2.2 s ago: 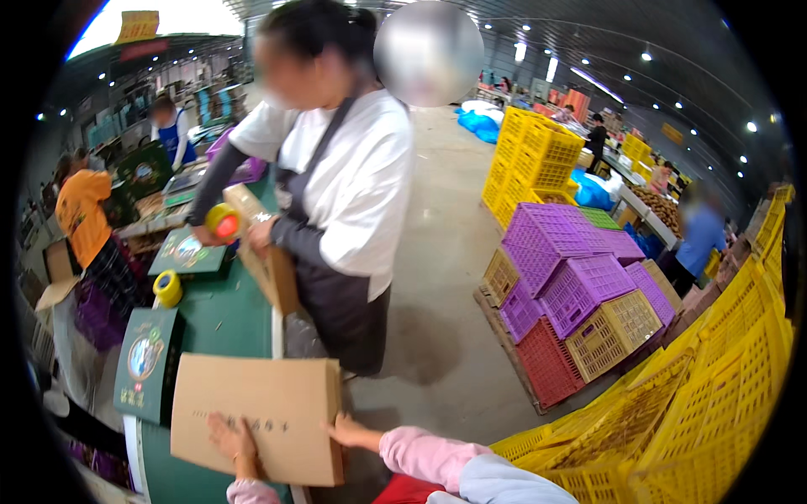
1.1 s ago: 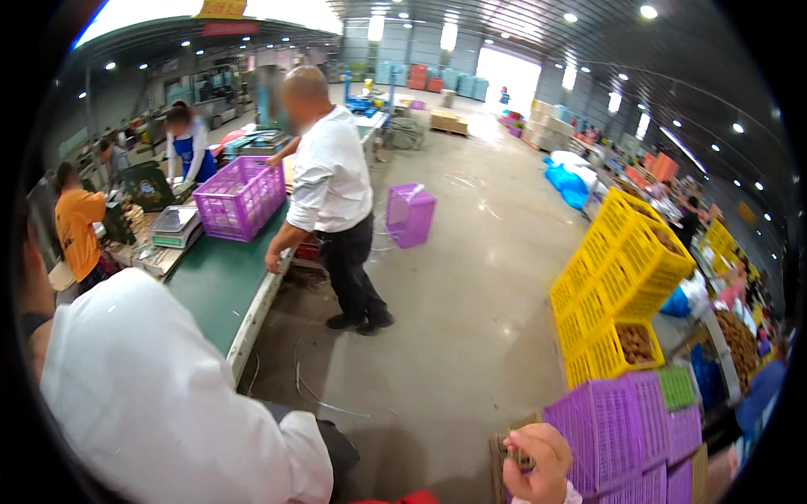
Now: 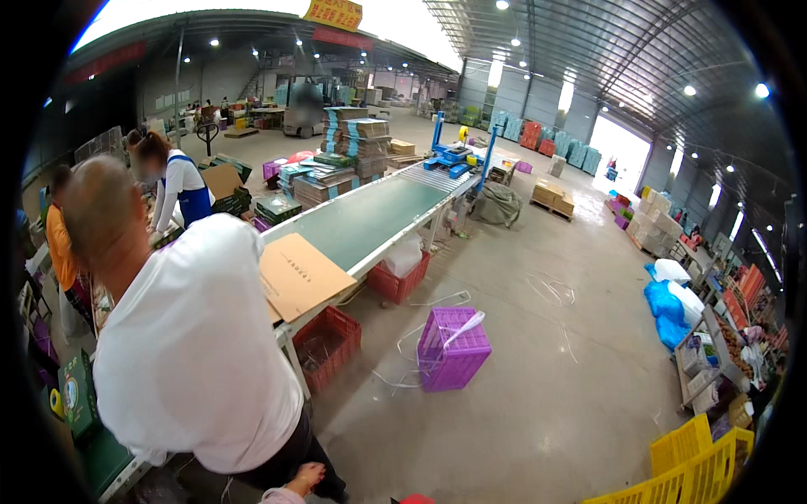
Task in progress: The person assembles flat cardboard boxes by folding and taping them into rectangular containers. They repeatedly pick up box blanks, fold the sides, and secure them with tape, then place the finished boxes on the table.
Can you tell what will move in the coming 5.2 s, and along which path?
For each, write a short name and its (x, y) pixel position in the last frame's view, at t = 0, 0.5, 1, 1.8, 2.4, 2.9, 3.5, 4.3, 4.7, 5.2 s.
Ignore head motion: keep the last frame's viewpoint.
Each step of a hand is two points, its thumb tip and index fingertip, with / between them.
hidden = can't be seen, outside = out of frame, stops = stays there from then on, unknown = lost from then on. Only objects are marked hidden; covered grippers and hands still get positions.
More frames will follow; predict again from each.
stack of flat cardboard blanks: (300, 277) (300, 277) (288, 278) (345, 247) (427, 213) (462, 338) outside hidden hidden hidden
left hand: (317, 464)/(320, 468) (302, 350)/(281, 358) (252, 342)/(229, 357) (318, 324)/(305, 334) (424, 306)/(406, 313) (465, 424)/(453, 442) outside unknown
right hand: outside (453, 361)/(453, 359) (346, 318)/(350, 315) (368, 299)/(373, 318) unknown

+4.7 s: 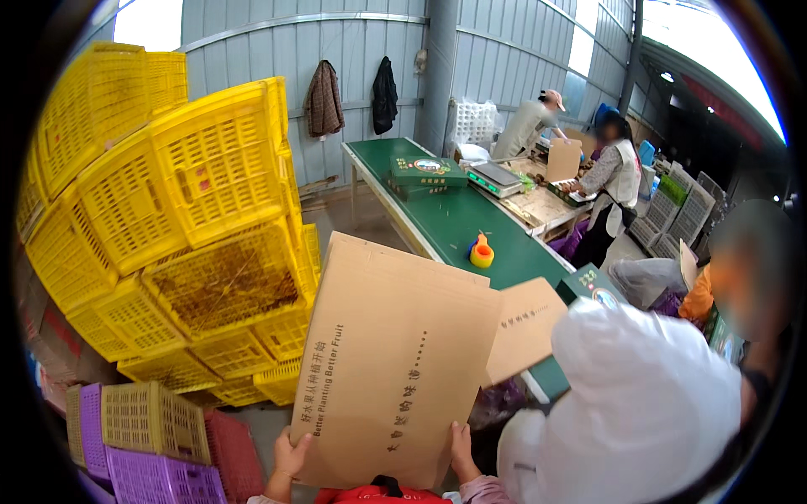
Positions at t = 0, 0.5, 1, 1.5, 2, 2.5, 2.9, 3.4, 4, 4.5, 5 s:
stack of flat cardboard blanks: (391, 365) (403, 260) (434, 243) (471, 243) (441, 188) stops
brown printed cardboard carton: hidden hidden hidden hidden (466, 188) (467, 146) (468, 145) (465, 146) stops
left hand: (308, 435)/(301, 429) (340, 264)/(333, 253) (393, 224)/(391, 216) (436, 227)/(437, 225) (438, 173)/(443, 176) (462, 126)/(463, 126) (466, 128)/(471, 132) (452, 129)/(465, 132) (445, 128)/(452, 130) (445, 142)/(452, 135) (445, 149)/(457, 137)
right hand: (454, 421)/(452, 418) (445, 300)/(458, 294) (450, 285)/(464, 286) (474, 275)/(485, 286) (505, 211)/(514, 216) (487, 164)/(499, 157) (464, 149)/(472, 147) (490, 150)/(510, 155) (493, 151)/(506, 154) (486, 158)/(497, 153) (458, 154)/(465, 137)

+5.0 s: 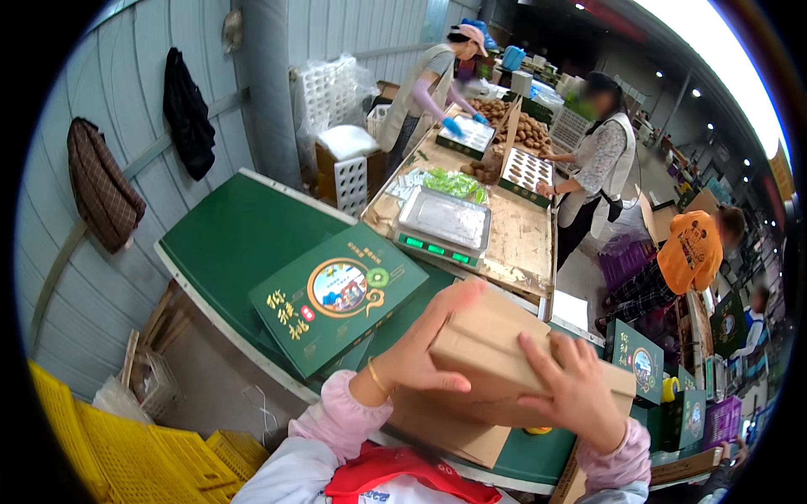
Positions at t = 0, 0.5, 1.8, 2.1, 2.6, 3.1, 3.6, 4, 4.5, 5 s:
brown printed cardboard carton: (517, 365) (522, 373) (471, 404) (470, 424) (462, 418) (438, 402) (441, 425) (441, 434) (449, 425) (444, 417)
green kiwi gift box: (338, 292) (338, 292) (329, 309) (327, 309) (324, 305) (321, 289) (318, 326) (319, 325) (316, 330) (318, 324)
left hand: (471, 382)/(473, 306) (425, 387)/(436, 349) (412, 309)/(399, 313) (406, 326)/(391, 328) (407, 322)/(392, 326) (392, 295)/(384, 273) (382, 305)/(378, 303) (393, 310)/(384, 314) (394, 322)/(396, 321) (340, 275)/(338, 268)
right hand: (526, 398)/(527, 335) (607, 368)/(622, 297) (556, 429)/(557, 424) (550, 447)/(546, 445) (548, 442)/(547, 439) (527, 429)/(533, 422) (528, 441)/(532, 434) (530, 440)/(533, 436) (535, 425)/(539, 418) (539, 417)/(539, 412)

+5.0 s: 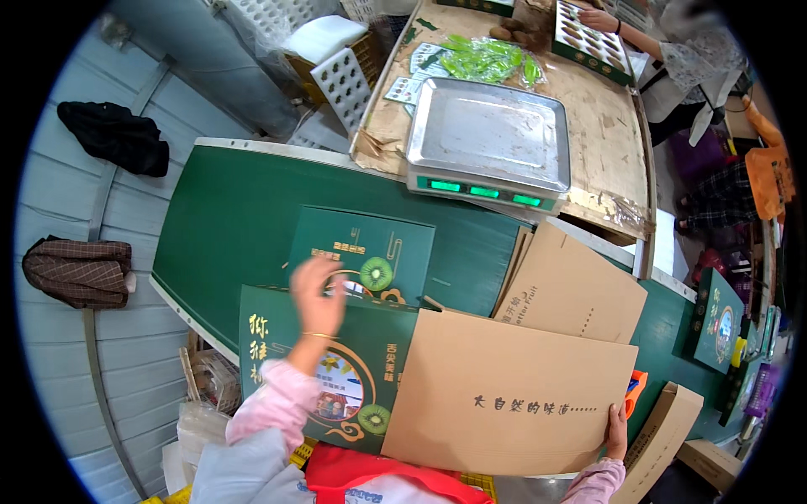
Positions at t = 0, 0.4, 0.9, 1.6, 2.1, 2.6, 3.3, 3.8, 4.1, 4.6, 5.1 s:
brown printed cardboard carton: (511, 393) (515, 386) (502, 392) (493, 386) outside outside outside outside (635, 410) (648, 445) (656, 467)
green kiwi gift box: (330, 368) (347, 368) (376, 358) (464, 263) (664, 502) outside hidden hidden hidden hidden hidden
left hand: (340, 278)/(335, 267) (261, 320)/(256, 326) (355, 335)/(346, 317) (433, 440)/(453, 350) outside outside outside (473, 496)/(510, 405) (466, 378)/(476, 334) (691, 404)/(689, 386) (561, 379)/(560, 354)
right hand: (613, 405)/(614, 391) (618, 399)/(616, 386) (596, 423)/(594, 411) (565, 429)/(555, 408) (608, 445)/(618, 435) (702, 483)/(691, 452) (661, 501)/(679, 484) outside/(631, 496) (668, 487)/(725, 447) (629, 501)/(627, 490) (634, 489)/(638, 489)

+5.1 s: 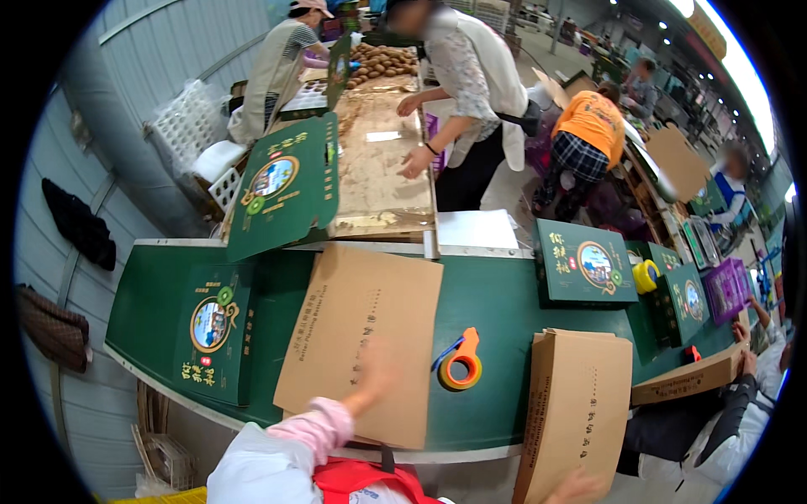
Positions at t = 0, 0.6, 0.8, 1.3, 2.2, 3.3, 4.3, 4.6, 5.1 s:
brown printed cardboard carton: hidden (402, 366) (426, 332) (266, 383) (200, 424) (226, 436) (420, 341) (375, 380) (391, 410)
left hand: (399, 363)/(388, 340) (333, 391)/(327, 382) (307, 383)/(302, 357) (201, 242)/(200, 241) (108, 381)/(138, 337) (178, 441)/(166, 415) (267, 389)/(276, 375) (280, 388)/(292, 382) (204, 374)/(184, 373)
right hand: (584, 459)/(594, 459) (481, 422)/(471, 423) (493, 433)/(488, 416) (446, 481)/(432, 409) (331, 452)/(339, 382) (346, 470)/(350, 444) (555, 330)/(563, 307) (503, 404)/(505, 391) (479, 437)/(493, 424)

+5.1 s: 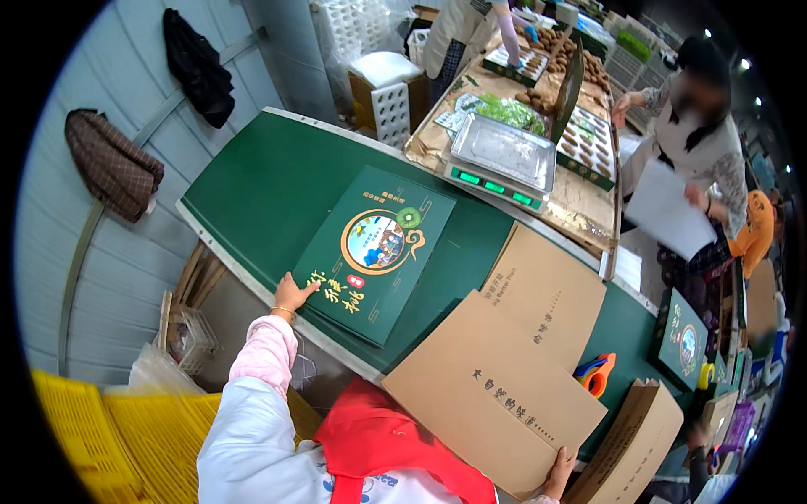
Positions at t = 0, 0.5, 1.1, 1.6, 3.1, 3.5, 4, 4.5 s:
brown printed cardboard carton: (496, 393) (471, 419) (460, 406) (491, 424) (496, 420) (483, 412) (486, 417) (510, 322)
green kiwi gift box: (373, 249) (382, 251) (406, 264) (446, 278) (390, 323) (405, 325) hidden hidden
left hand: (318, 284)/(287, 272) (311, 286)/(317, 292) (341, 330)/(351, 336) (406, 382)/(403, 385) (330, 288)/(308, 290) (392, 279)/(374, 274) (450, 373)/(450, 354) (508, 284)/(527, 260)
right hand: (562, 447)/(572, 440) (533, 486)/(543, 481) (529, 474)/(525, 469) (555, 489)/(551, 485) (564, 472)/(563, 467) (557, 463)/(558, 457) (536, 484)/(527, 478) (521, 432)/(517, 417)

